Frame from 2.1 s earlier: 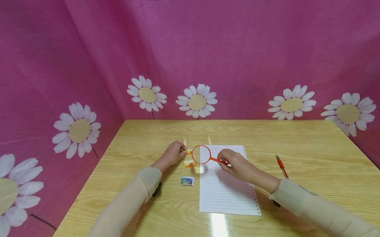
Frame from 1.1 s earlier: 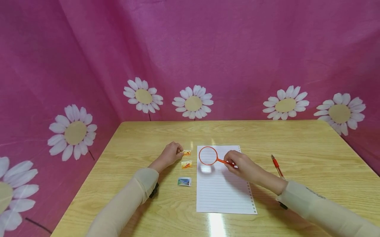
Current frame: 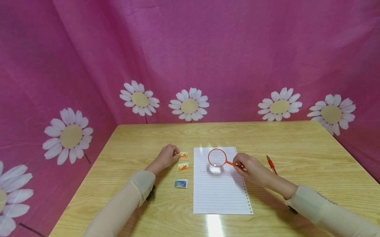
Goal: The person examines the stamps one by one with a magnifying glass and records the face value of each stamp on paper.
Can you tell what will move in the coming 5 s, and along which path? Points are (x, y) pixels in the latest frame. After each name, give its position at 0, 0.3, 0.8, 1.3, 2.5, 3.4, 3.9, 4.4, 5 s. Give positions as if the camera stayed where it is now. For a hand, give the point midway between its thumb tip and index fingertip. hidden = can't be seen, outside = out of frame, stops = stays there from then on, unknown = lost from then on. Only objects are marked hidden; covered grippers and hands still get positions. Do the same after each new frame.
red magnifying glass: (224, 161) (227, 161) (234, 161) (241, 162) (254, 164) (259, 166) (255, 167) stops
right hand: (234, 163) (238, 164) (245, 165) (251, 167) (263, 170) (265, 173) (261, 176) (259, 178) (265, 167)

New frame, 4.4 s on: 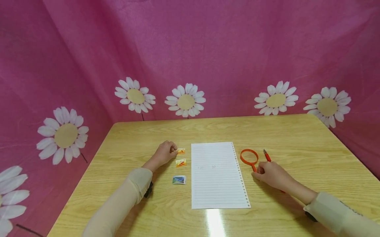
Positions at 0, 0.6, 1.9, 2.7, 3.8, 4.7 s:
red pen: (274, 169) (274, 169) (274, 171) (275, 169) (283, 146) (282, 159)
left hand: (180, 151) (184, 155) (196, 195) stops
right hand: (256, 173) (261, 161) (265, 154) (265, 149) (265, 150) (259, 157)

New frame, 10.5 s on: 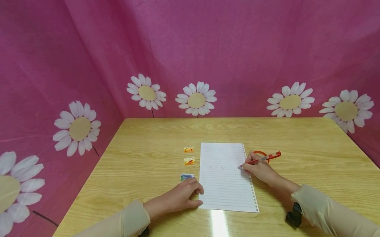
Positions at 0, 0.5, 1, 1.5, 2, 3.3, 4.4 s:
red pen: (260, 160) (260, 160) (260, 160) (261, 159) (262, 159) (290, 159) (304, 159)
right hand: (245, 163) (246, 164) (245, 164) (244, 162) (244, 160) (268, 158) (281, 155)

